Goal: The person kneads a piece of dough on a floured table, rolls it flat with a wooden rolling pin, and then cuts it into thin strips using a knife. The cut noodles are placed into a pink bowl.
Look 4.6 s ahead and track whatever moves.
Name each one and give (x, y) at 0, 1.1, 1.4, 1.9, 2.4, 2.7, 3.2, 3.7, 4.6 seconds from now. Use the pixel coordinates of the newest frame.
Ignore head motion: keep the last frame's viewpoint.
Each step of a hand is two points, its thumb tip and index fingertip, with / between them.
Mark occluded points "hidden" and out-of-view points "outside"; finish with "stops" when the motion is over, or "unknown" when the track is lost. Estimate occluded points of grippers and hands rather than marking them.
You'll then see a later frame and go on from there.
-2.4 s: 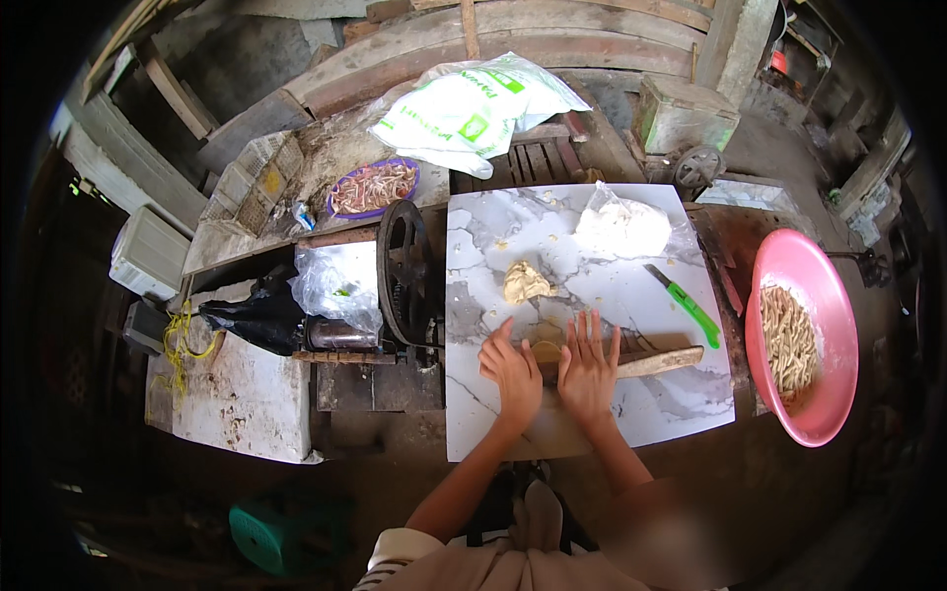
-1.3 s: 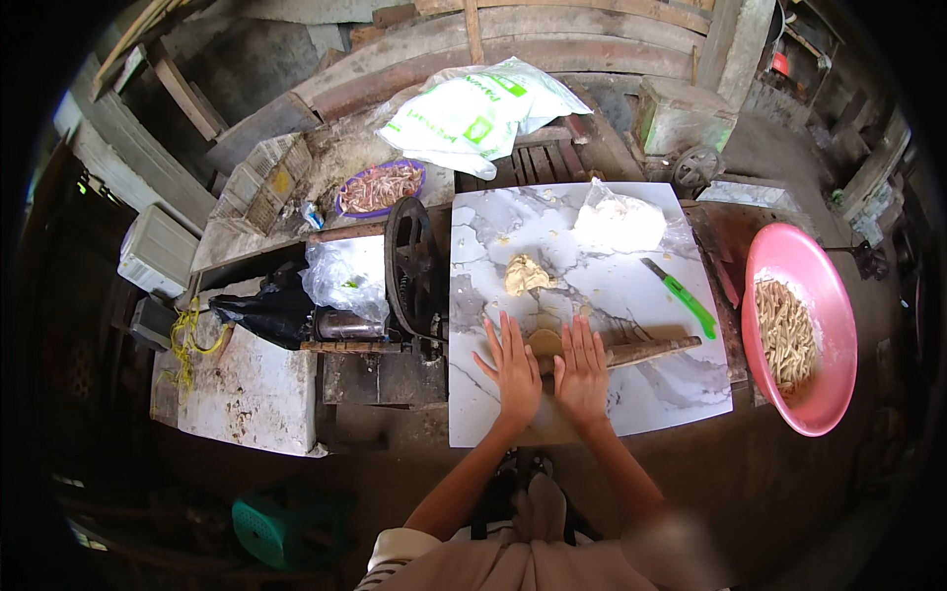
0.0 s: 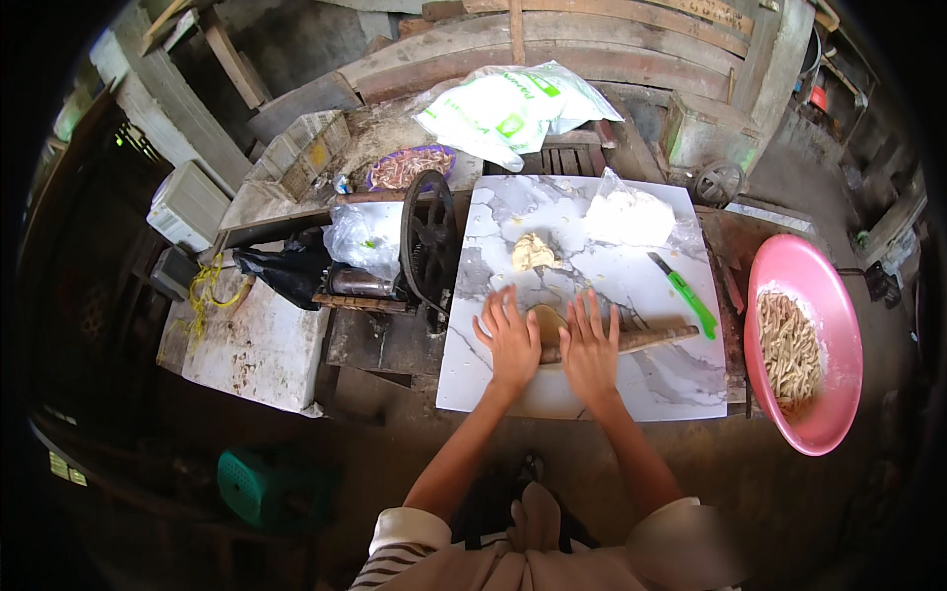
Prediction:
wooden rolling pin: (610, 344) (609, 344) (602, 308) (603, 314) (605, 330) (604, 338) (588, 342) (589, 351) (592, 311)
flattened dough sheet: (549, 328) (546, 327) (549, 351) (549, 351) (548, 333) (547, 333) (537, 327) (540, 328) (547, 339)
left hand: (532, 316)/(510, 289) (529, 324)/(501, 297) (521, 251)/(491, 230) (526, 273)/(496, 248) (538, 312)/(520, 284) (529, 328)/(522, 300) (510, 307)/(498, 282) (517, 327)/(499, 297) (535, 278)/(516, 243)
right hand: (562, 331)/(574, 306) (558, 338)/(574, 308) (551, 262)/(573, 237) (552, 290)/(567, 263) (551, 334)/(563, 304) (571, 362)/(564, 330) (549, 323)/(566, 292) (551, 344)/(569, 311) (559, 287)/(579, 257)

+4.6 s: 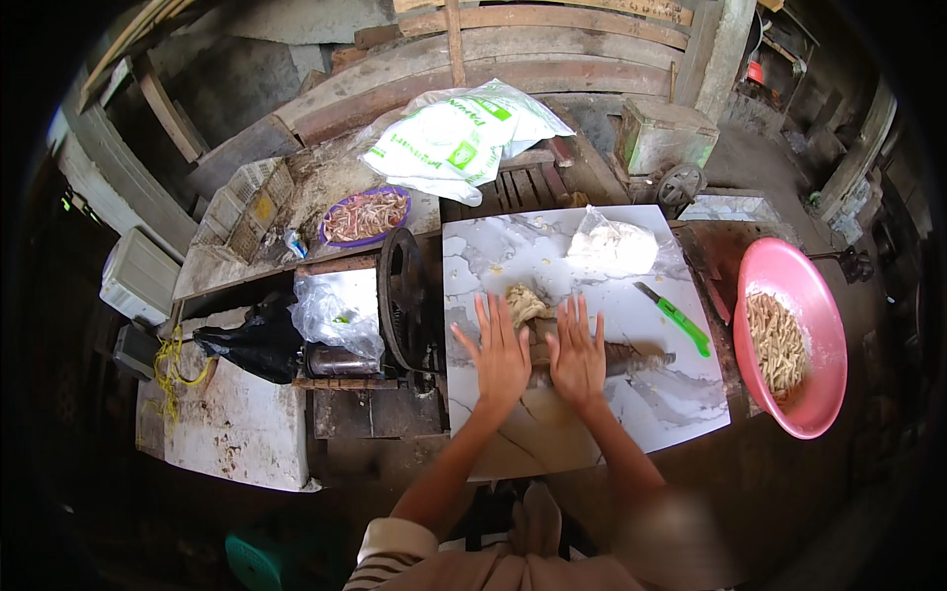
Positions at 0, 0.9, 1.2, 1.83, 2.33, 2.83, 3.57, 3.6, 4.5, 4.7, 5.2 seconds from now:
wooden rolling pin: (589, 356) (581, 344) (594, 365) (580, 323) stops
green-handled knife: (675, 315) (675, 315) (675, 315) (675, 315) (664, 311) (662, 353) (597, 364) (594, 362) (590, 357) (599, 355) (641, 349)
left hand: (525, 331)/(500, 299) (525, 298)/(498, 270) (553, 380)/(540, 342) (540, 345)/(542, 316) (659, 335)/(661, 314) (655, 349)/(651, 336) (532, 420)/(518, 386) (531, 419)/(518, 385) (532, 413)/(527, 381) (531, 413)/(526, 382) (530, 383)/(521, 366)
right hand: (550, 336)/(566, 302) (550, 299)/(574, 269) (557, 373)/(572, 338) (566, 339)/(565, 311) (667, 331)/(675, 304) (650, 368)/(650, 359) (569, 369)/(567, 359) (568, 369)/(566, 360) (567, 369)/(569, 368) (579, 367)/(581, 368) (614, 352)/(619, 345)

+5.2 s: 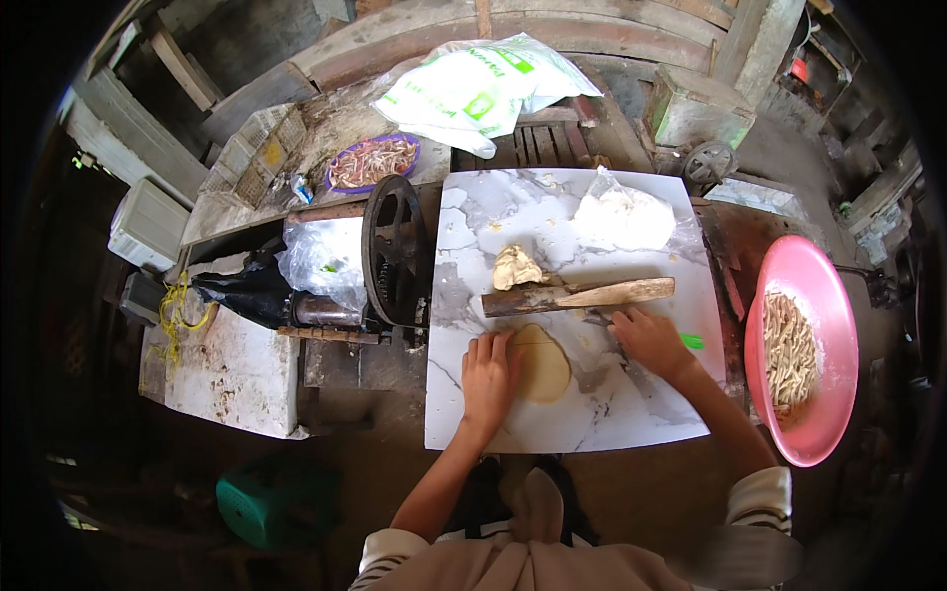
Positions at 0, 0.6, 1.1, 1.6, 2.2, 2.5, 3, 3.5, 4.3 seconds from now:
green-handled knife: (644, 332) (628, 331) (628, 331) (627, 330) (611, 362) (576, 390) (566, 388) (565, 381) (566, 439)
small dough trimming: (525, 335) (532, 333) (520, 265) hidden hidden hidden hidden hidden hidden
left hand: (520, 353)/(512, 333) (532, 335)/(524, 326) (519, 268)/(497, 251) (535, 346)/(535, 326) (542, 353)/(550, 336) (542, 351)/(547, 335) (543, 350)/(547, 336) (544, 359)/(548, 339) (549, 364)/(557, 341)
right hand: (616, 331)/(621, 324) (540, 341)/(540, 320) (534, 266)/(553, 247) (629, 342)/(623, 318) (611, 373)/(613, 355) (579, 403)/(579, 349) (566, 402)/(568, 348) (557, 399)/(571, 347) (555, 454)/(573, 407)

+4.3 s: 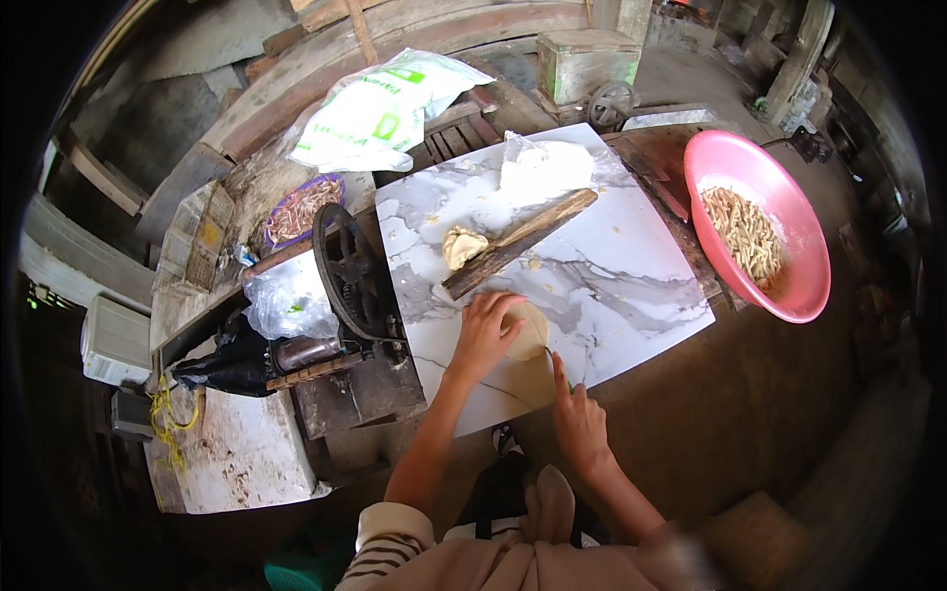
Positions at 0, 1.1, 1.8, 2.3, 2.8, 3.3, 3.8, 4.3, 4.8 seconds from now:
green-handled knife: (568, 386) (608, 321) (584, 308) (568, 300) (517, 332) (513, 330) (515, 338) (535, 388) (605, 307)
small dough trimming: (542, 322) (511, 272) (465, 252) hidden hidden hidden hidden hidden hidden
left hand: (524, 324)/(523, 300) (503, 271)/(493, 263) (451, 258)/(426, 252) (490, 343)/(470, 316) (483, 346)/(472, 311) (487, 349)/(479, 312) (488, 349)/(478, 313) (491, 345)/(482, 313) (495, 330)/(481, 318)
right hand: (565, 406)/(561, 354) (518, 280)/(524, 268) (508, 243)/(520, 221) (563, 311)/(569, 288) (518, 346)/(522, 334) (511, 347)/(518, 333) (507, 352)/(516, 347) (528, 396)/(533, 393) (582, 288)/(587, 283)

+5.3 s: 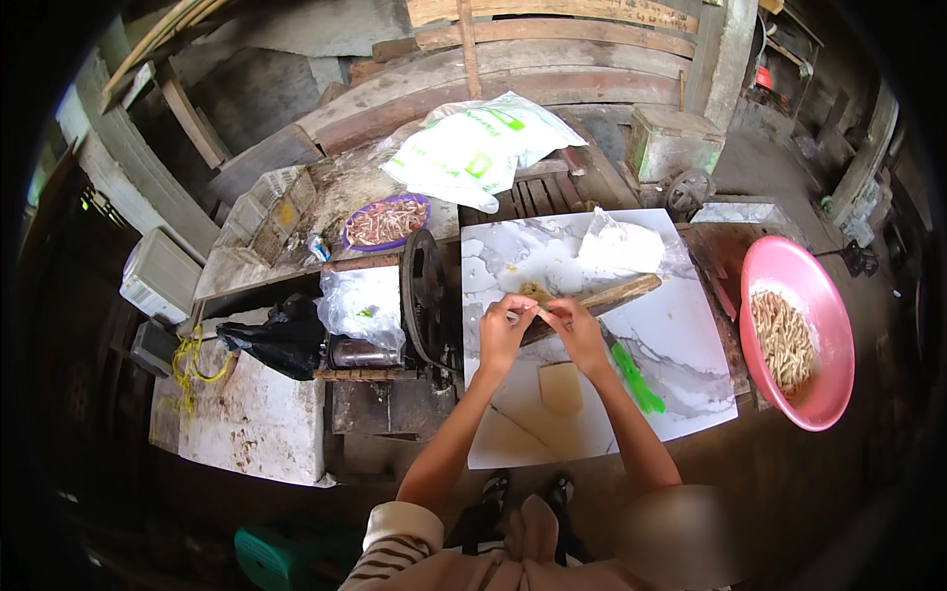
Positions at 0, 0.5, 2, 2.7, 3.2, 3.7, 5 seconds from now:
green-handled knife: (627, 369) (627, 369) (616, 398) (612, 389) (618, 385) (651, 381) (646, 368)
rounded dough trimming: hidden hidden (567, 408) (567, 408) (567, 408) (567, 408) (542, 297)
right hand: (544, 318)/(551, 307) (544, 298)/(559, 285) (586, 403)/(587, 401) (582, 399)/(582, 397) (594, 396)/(594, 394) (625, 392)/(628, 391) (543, 303)/(558, 291)

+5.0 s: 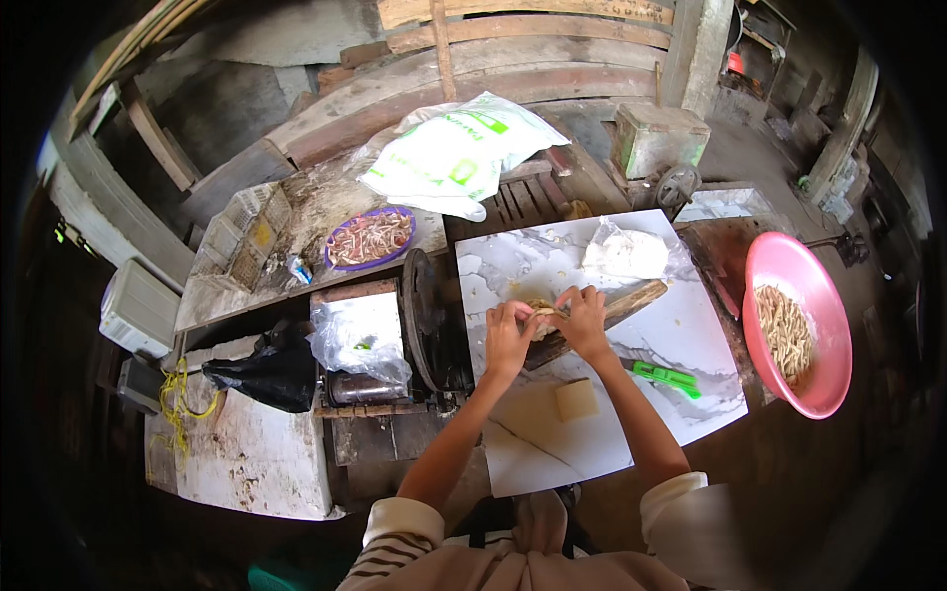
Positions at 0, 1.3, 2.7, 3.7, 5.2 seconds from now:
green-handled knife: (654, 374) (613, 413) (601, 425) (598, 422) (603, 438)
left hand: (540, 319)/(526, 311) (578, 406)/(575, 362) (580, 406)/(579, 362) (574, 407)/(574, 362) (568, 407)/(568, 363)
right hand: (545, 318)/(560, 304) (611, 431)/(616, 385) (599, 453)/(600, 403) (594, 448)/(600, 395) (599, 462)/(606, 411)

